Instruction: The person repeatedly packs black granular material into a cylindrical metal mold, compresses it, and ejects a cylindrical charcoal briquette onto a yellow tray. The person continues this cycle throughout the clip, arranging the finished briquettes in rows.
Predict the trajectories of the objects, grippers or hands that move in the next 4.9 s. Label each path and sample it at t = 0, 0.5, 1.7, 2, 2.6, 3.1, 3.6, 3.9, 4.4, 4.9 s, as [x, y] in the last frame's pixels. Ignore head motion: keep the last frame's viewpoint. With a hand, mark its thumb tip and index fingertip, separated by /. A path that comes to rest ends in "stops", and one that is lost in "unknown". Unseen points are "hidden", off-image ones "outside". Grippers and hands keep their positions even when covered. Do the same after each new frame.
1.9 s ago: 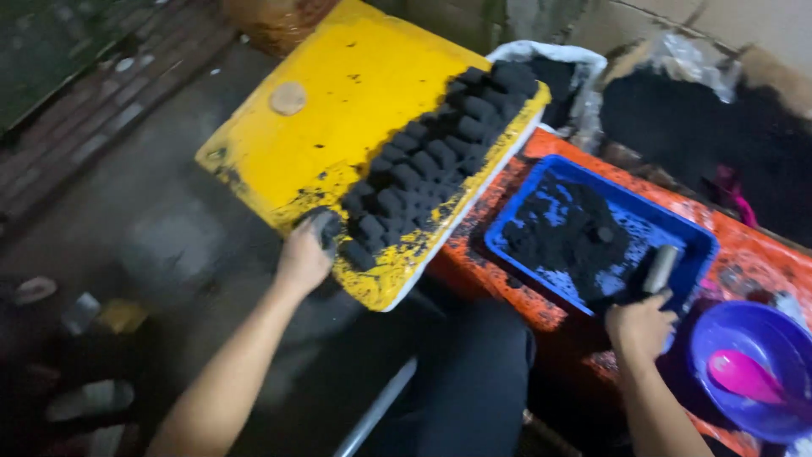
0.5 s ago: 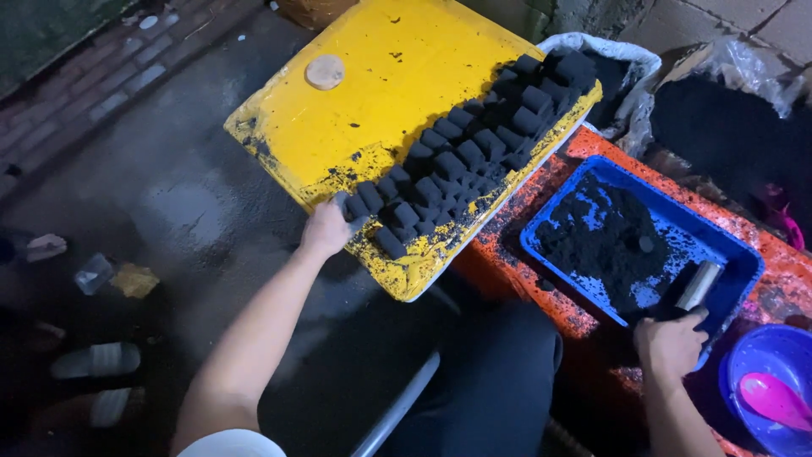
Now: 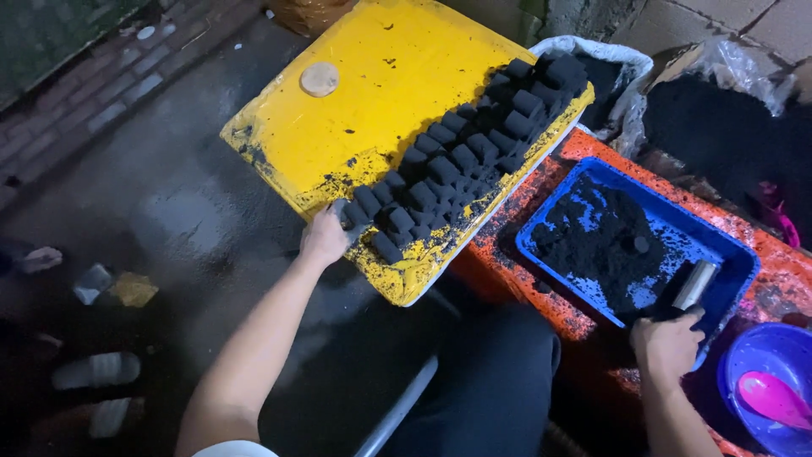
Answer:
black cylindrical charcoal briquette: [343, 213] [340, 194] [366, 200] stops
cylindrical metal mold tube: [694, 284] [692, 283] [697, 281] [695, 281] [695, 282] [697, 282] [687, 253] [650, 208] [625, 216] [625, 218]
black plunger rod: [669, 314] [668, 313] [671, 313] [670, 313] [667, 313] [672, 315] [680, 303] [649, 275] [635, 275] [703, 276]
left hand: [361, 227]/[348, 212] [377, 204]/[348, 179] [381, 208]/[367, 164] [381, 212]/[369, 170] [378, 197]/[357, 171] [583, 260]/[590, 250] [690, 255]/[667, 223] [651, 202]/[627, 185] [615, 190]/[601, 189] [617, 184]/[617, 191]
right hand: [652, 321]/[704, 312] [653, 322]/[704, 311] [653, 318]/[706, 309] [657, 317]/[705, 310] [654, 317]/[703, 311] [682, 310]/[687, 323] [693, 302]/[703, 300] [672, 306]/[679, 302] [656, 317]/[668, 310] [692, 319]/[749, 290]

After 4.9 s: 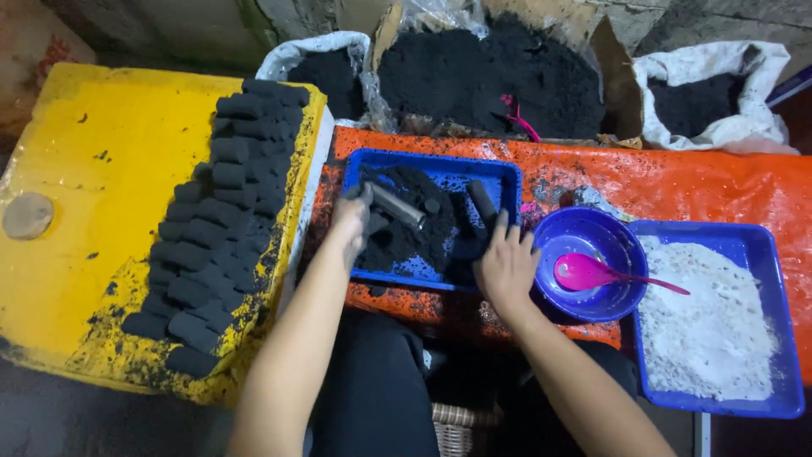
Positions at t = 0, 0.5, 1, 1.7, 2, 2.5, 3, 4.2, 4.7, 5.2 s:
cylindrical metal mold tube: [395, 206] [408, 231] [365, 216] [352, 221] [343, 222] [340, 221] [345, 230] [415, 217] [507, 190] [464, 203]
black plunger rod: [486, 213] [499, 202] [499, 213] stops
left hand: [368, 182]/[376, 185] [386, 212]/[386, 217] [331, 205]/[329, 207] [313, 215]/[315, 218] [306, 212]/[307, 214] [301, 215]/[304, 215] [308, 220]/[306, 220] [393, 209]/[385, 215] [452, 247]/[455, 217] [412, 235]/[413, 212]
right hand: [485, 263]/[507, 215] [489, 231]/[495, 207] [443, 216]/[463, 207] [424, 228]/[413, 202] [421, 233]/[401, 203] [373, 249]/[370, 241] [402, 187]/[411, 194] [409, 228]/[415, 209] [483, 188]/[493, 187] [453, 211]/[463, 194]

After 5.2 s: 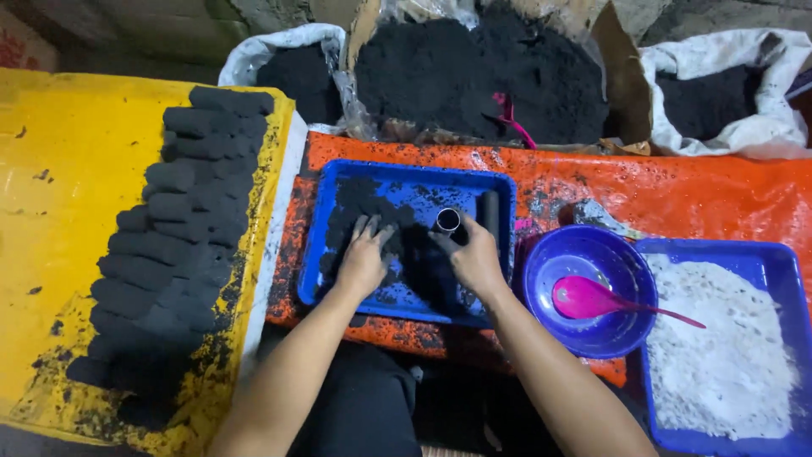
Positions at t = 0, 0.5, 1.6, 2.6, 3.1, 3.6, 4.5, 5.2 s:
left hand: [393, 257]/[393, 231] [373, 230]/[375, 218] [377, 226]/[382, 211] [362, 224]/[364, 221] [372, 234]/[380, 206] [400, 251]/[385, 195] [358, 225]/[361, 226] [374, 231]/[375, 238]

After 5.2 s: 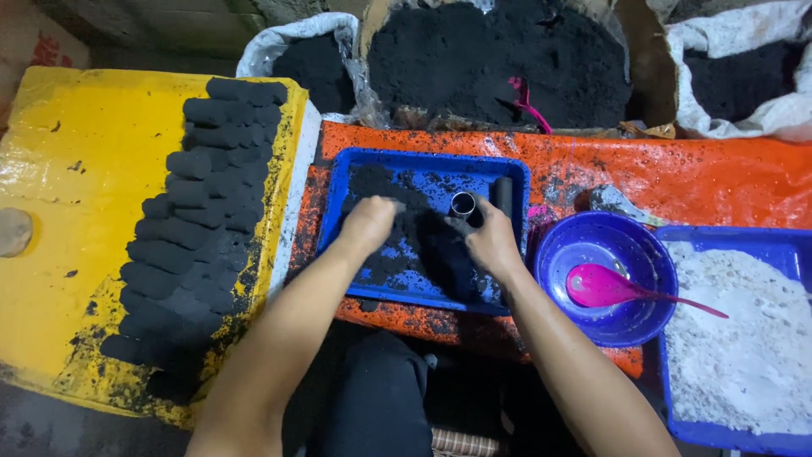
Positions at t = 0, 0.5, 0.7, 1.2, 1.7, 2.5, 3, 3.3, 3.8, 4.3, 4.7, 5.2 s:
left hand: [385, 215]/[387, 222] [374, 209]/[383, 200] [380, 242]/[391, 195] [360, 217]/[363, 217] [379, 226]/[390, 218] [384, 229]/[390, 198] [386, 212]/[388, 210] [390, 209]/[399, 206] [437, 216]/[444, 210] [441, 214]/[450, 207] [427, 200]/[438, 198] [404, 220]/[408, 211]
right hand: [446, 219]/[465, 195] [446, 219]/[465, 193] [442, 221]/[462, 194] [439, 230]/[459, 202] [441, 228]/[461, 202] [443, 224]/[462, 200] [445, 229]/[461, 206] [439, 234]/[452, 209] [435, 230]/[447, 213] [443, 227]/[450, 215] [436, 236]/[449, 218] [432, 231]/[448, 212]

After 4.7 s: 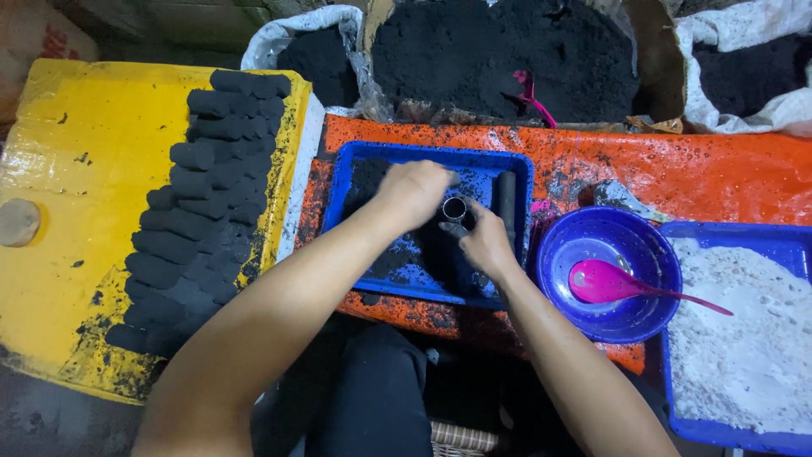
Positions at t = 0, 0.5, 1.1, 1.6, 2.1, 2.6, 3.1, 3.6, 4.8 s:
left hand: [427, 194]/[439, 192] [405, 214]/[409, 206] [440, 198]/[440, 186] [441, 199]/[451, 191] [435, 200]/[444, 200] [405, 216]/[411, 211] [433, 201]/[433, 192] [449, 203]/[452, 188] [420, 215]/[427, 192]

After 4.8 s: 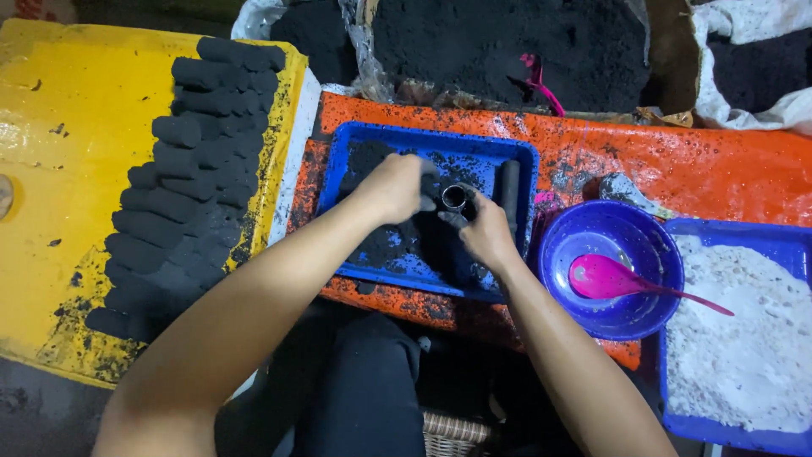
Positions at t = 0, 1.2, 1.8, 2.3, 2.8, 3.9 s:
left hand: [423, 204]/[431, 179] [394, 234]/[396, 215] [427, 200]/[436, 183] [452, 200]/[471, 187] [401, 235]/[404, 220] [453, 201]/[459, 178]

